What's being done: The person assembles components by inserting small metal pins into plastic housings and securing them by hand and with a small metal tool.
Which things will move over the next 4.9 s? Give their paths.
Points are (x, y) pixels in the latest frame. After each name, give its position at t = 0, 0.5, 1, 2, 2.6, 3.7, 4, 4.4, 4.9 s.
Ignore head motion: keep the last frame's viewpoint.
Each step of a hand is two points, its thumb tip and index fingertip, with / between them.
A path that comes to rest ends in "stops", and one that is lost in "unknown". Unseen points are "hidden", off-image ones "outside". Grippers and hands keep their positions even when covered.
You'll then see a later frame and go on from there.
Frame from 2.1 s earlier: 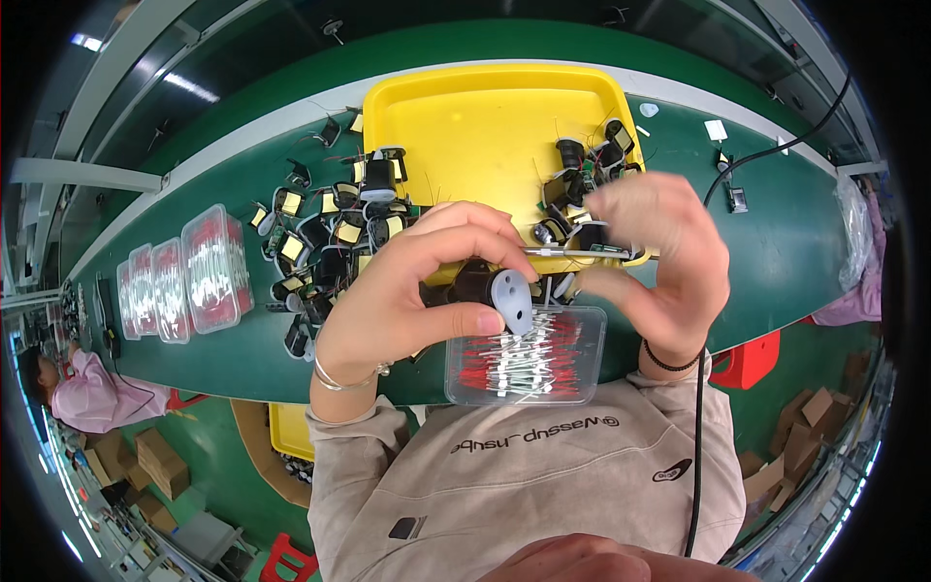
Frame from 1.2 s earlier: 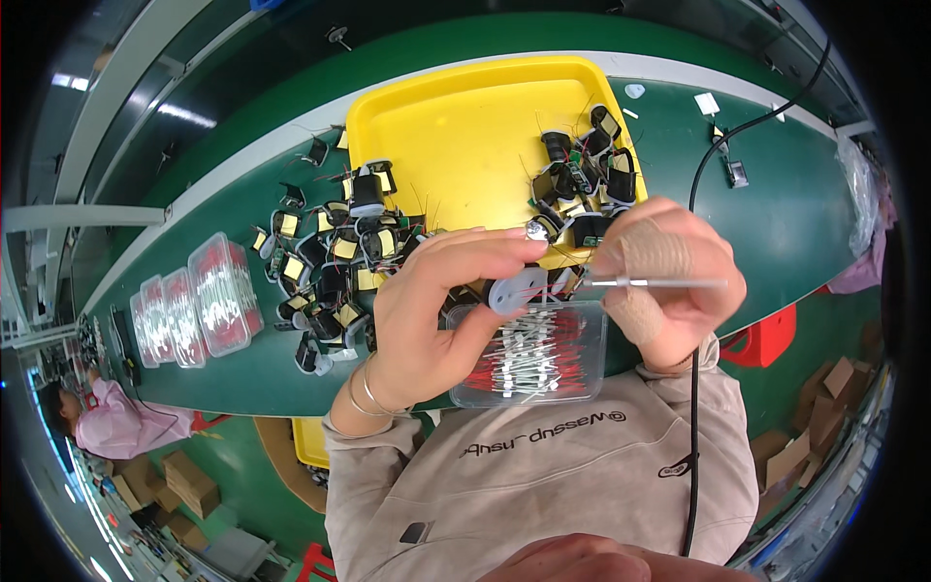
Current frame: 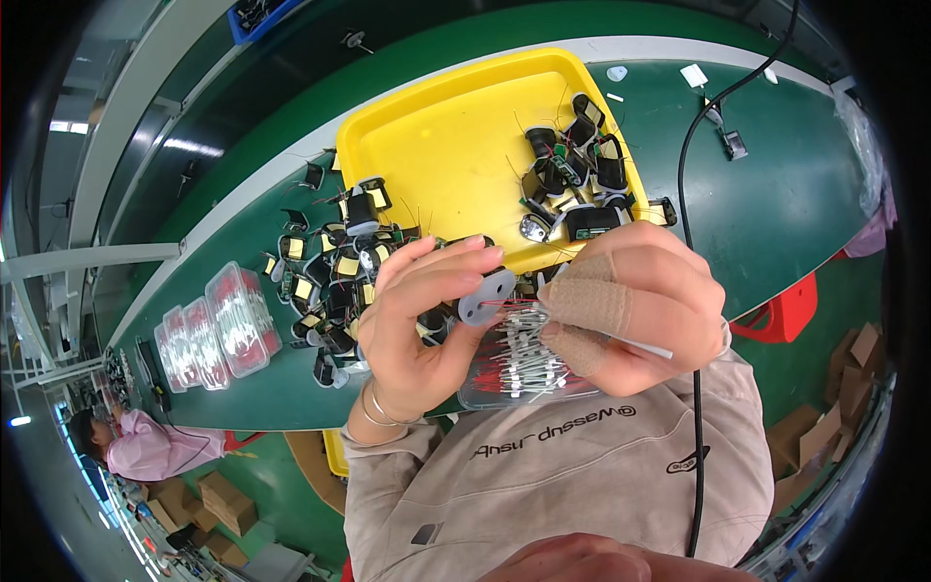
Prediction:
black housing with gray cap: (480, 298) (478, 300) (488, 314) (466, 305) (445, 291) hidden hidden hidden hidden
metal pin with red wires: (599, 330) (587, 363) (563, 359) (488, 313) (490, 279) hidden hidden hidden hidden
black housing with gray cap: hidden hidden hidden hidden hidden (502, 169) (452, 168) (352, 252) (344, 264)
left hand: (492, 294)/(468, 270) (487, 299)/(460, 271) (491, 308)/(467, 277) (481, 312)/(450, 306) (467, 289)/(441, 270) (500, 181)/(504, 148) (455, 132)/(436, 80) (326, 286)/(335, 183) (335, 299)/(329, 200)
right hand: (551, 323)/(557, 299) (567, 346)/(541, 315) (534, 330)/(516, 310) (539, 302)/(515, 271) (513, 280)/(491, 248) (585, 335)/(570, 304) (554, 335)/(516, 309) (566, 340)/(519, 316) (556, 345)/(503, 319)

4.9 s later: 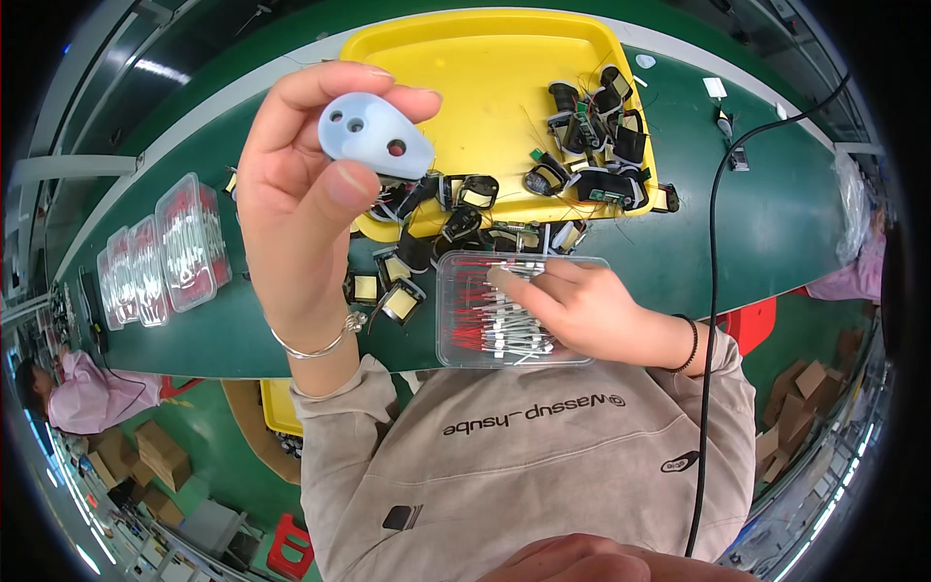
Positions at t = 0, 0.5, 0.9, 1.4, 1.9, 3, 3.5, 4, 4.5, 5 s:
black housing with gray cap: (374, 140) (421, 227) (476, 228) (491, 244) (484, 197) (534, 224) (534, 226) (532, 228) (505, 221) (511, 208)
metal pin with red wires: hidden (552, 190) (556, 184) (592, 194) (729, 145) (679, 226) (655, 293) (655, 301) (605, 222) (569, 198)
left hand: (363, 176)/(367, 65) (447, 279)/(454, 183) (505, 278)/(506, 206) (514, 291)/(532, 225) (530, 246)/(510, 170) (569, 252)/(541, 179) (560, 248)/(533, 181) (554, 251)/(535, 184) (553, 251)/(481, 216) (526, 229)/(493, 197)
right hand: (547, 307)/(499, 269) (593, 178)/(594, 85) (586, 176)/(576, 83) (562, 232)/(550, 175) (716, 144)/(720, 117) (622, 236)/(640, 193) (587, 302)/(620, 258) (609, 289)/(622, 254) (584, 237)/(597, 175) (572, 219)/(581, 161)

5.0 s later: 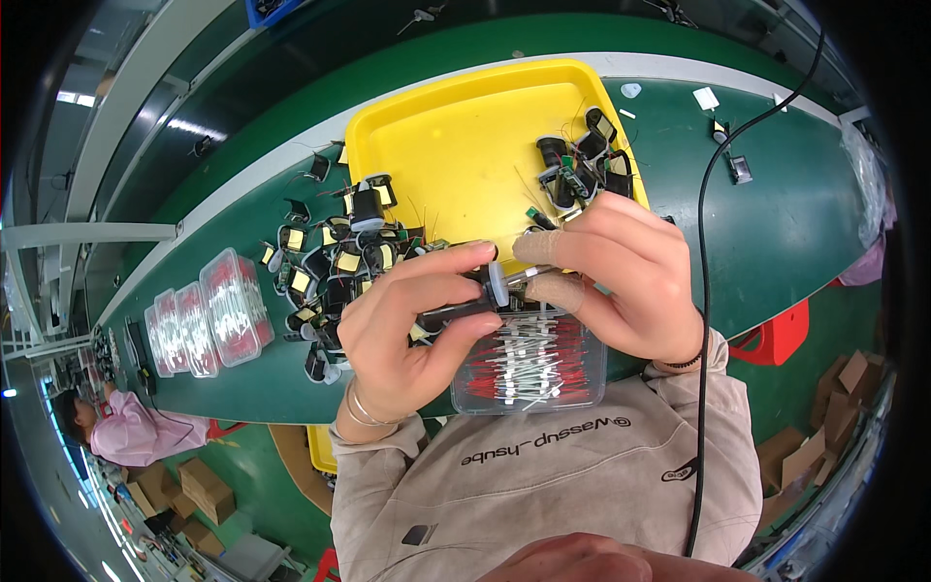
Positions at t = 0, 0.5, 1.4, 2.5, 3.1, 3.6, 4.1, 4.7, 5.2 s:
black housing with gray cap: (480, 288) (489, 301) (410, 77) hidden hidden hidden (477, 58) stops
metal pin with red wires: (529, 274) (519, 303) (468, 51) hidden hidden hidden (504, 48) stops
black housing with gray cap: hidden hidden hidden hidden (415, 213) (386, 224) (454, 244) (533, 298) (523, 332)
metal pin with red wires: hidden hidden hidden hidden hidden hidden (608, 196) (543, 201) (567, 247)
left hand: (497, 303)/(462, 283) (498, 319)/(465, 295) (421, 76)/(415, 64) (508, 112)/(503, 108) (441, 226)/(464, 212) (403, 264)/(418, 199) (476, 261)/(456, 209) (545, 333)/(549, 272) (526, 364)/(542, 305)
right hand: (539, 288)/(533, 241) (559, 317)/(537, 295) (661, 321)/(637, 112) (583, 359)/(566, 324) (556, 362)/(513, 343) (562, 357)/(518, 329) (615, 230)/(620, 102) (546, 220)/(571, 87) (548, 277)/(523, 242)

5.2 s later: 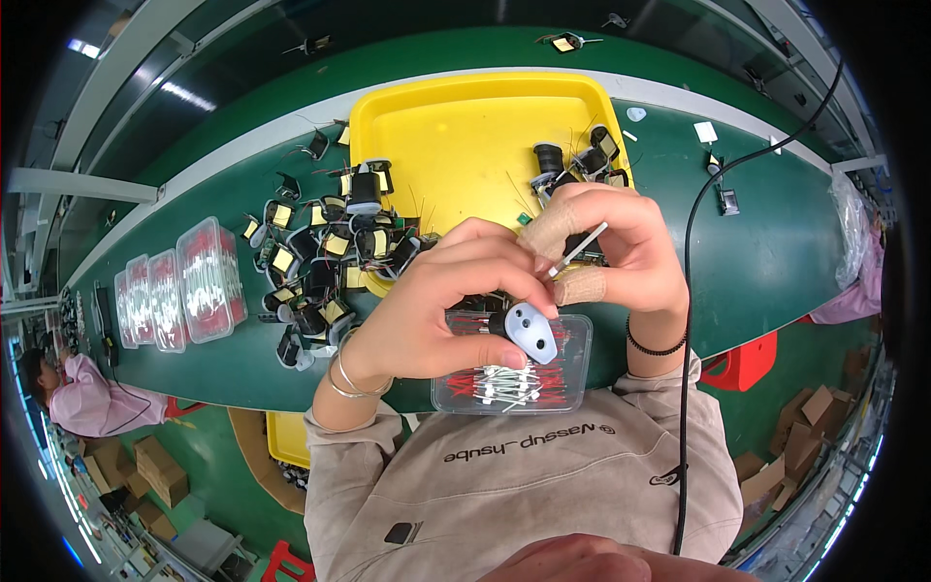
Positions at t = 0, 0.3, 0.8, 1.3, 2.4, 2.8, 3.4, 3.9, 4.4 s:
black housing with gray cap: (522, 330) (521, 320) (519, 276) (521, 281) (507, 276) (506, 278) (506, 282) stops
metal pin with red wires: (575, 252) (619, 228) (637, 312) (626, 285) (588, 353) (597, 343) (604, 320) (606, 328) (596, 360)
left hand: (522, 363)/(543, 306) (524, 355)/(542, 300) (530, 285)/(519, 235) (531, 286)/(524, 247) (510, 274)/(503, 247) (514, 278)/(501, 249) (510, 281)/(501, 257) (506, 283)/(497, 261) (502, 284)/(494, 264)
right hand: (553, 278)/(536, 241) (592, 244)/(597, 213) (574, 311)/(607, 282) (576, 284)/(606, 251) (577, 354)/(566, 318) (563, 340)/(564, 306) (554, 324)/(577, 282) (551, 330)/(576, 284) (569, 346)/(568, 312)

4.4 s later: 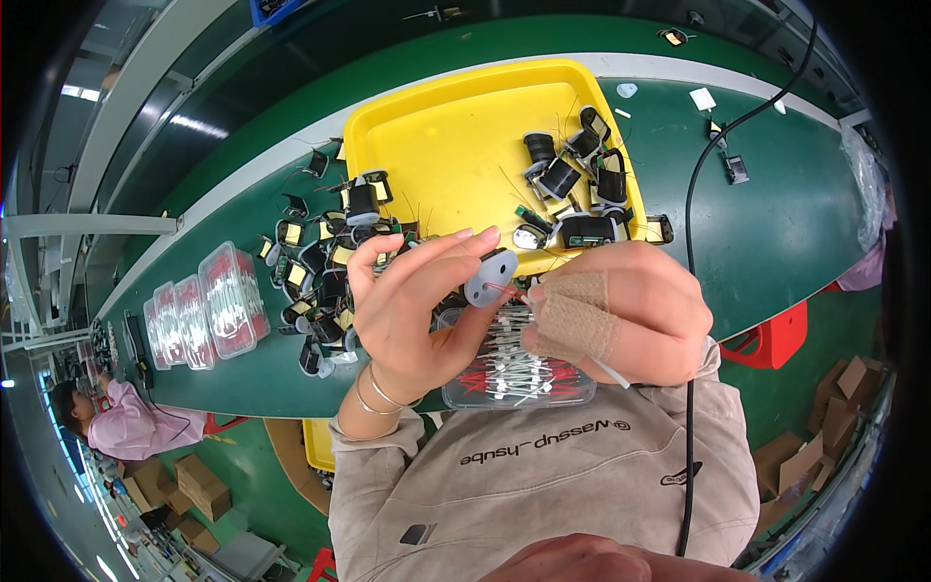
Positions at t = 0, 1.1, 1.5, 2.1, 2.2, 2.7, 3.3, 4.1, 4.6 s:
black housing with gray cap: (486, 279) (484, 282) (482, 282) (486, 307) (482, 307) (481, 286) (481, 332) (464, 228) (443, 53)
metal pin with red wires: (576, 346) (573, 342) (571, 346) (545, 325) (554, 307) (538, 281) (516, 335) (528, 214) (468, 42)
left hand: (489, 277)/(470, 259) (486, 281)/(470, 262) (485, 281)/(469, 265) (489, 298)/(491, 266) (495, 304)/(491, 262) (496, 305)/(465, 286) (494, 343)/(455, 324) (464, 222)/(454, 211) (513, 94)/(490, 57)
right hand: (551, 334)/(535, 299) (547, 329)/(531, 298) (544, 341)/(529, 307) (513, 321)/(512, 287) (518, 329)/(510, 272) (536, 301)/(537, 255) (536, 334)/(526, 311) (543, 219)/(538, 183) (787, 158)/(762, 71)

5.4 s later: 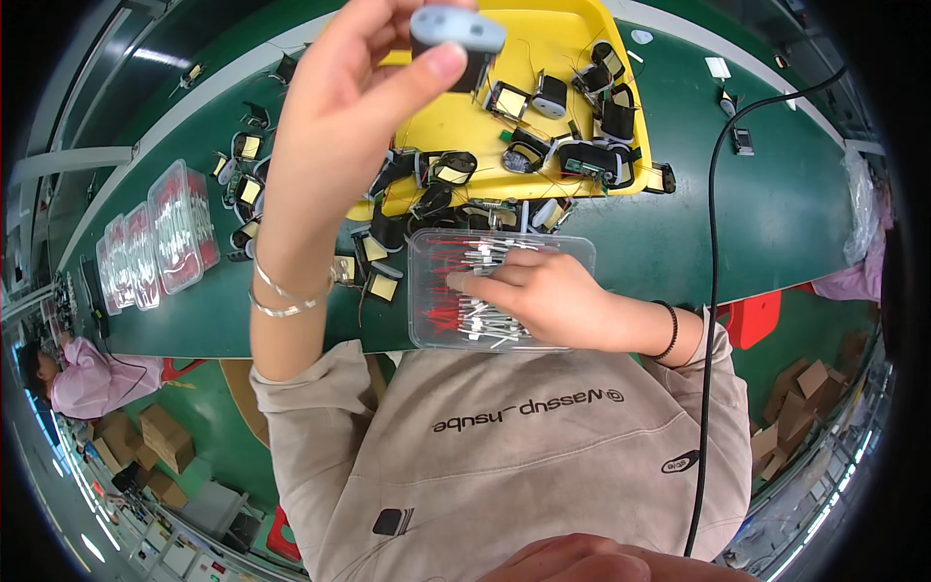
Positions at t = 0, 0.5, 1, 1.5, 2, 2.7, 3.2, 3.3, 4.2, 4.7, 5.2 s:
black housing with gray cap: (455, 44) (317, 109) (318, 99) (458, 163) (507, 224) (511, 172) (510, 191) (512, 192) (508, 187) stops
metal pin with red wires: hidden hidden hidden (601, 112) (599, 128) (707, 212) (679, 224) (666, 252) (621, 291) stops
left hand: (463, 60)/(454, 7) (280, 142)/(313, 24) (220, 170)/(276, 25) (463, 199)/(489, 123) (521, 279)/(530, 198) (494, 187)/(519, 117) (499, 201)/(522, 134) (496, 199)/(525, 135) (495, 192)/(508, 132) (495, 188)/(507, 133) (490, 189)/(501, 136)
right hand: (513, 295)/(460, 273) (520, 292)/(458, 266) (514, 292)/(447, 259) (616, 94)/outside (580, 150)/(565, 16) (604, 241)/(646, 151) (585, 245)/(632, 170) (584, 264)/(628, 198) (564, 269)/(599, 233) (564, 277)/(602, 245) (581, 276)/(597, 235)

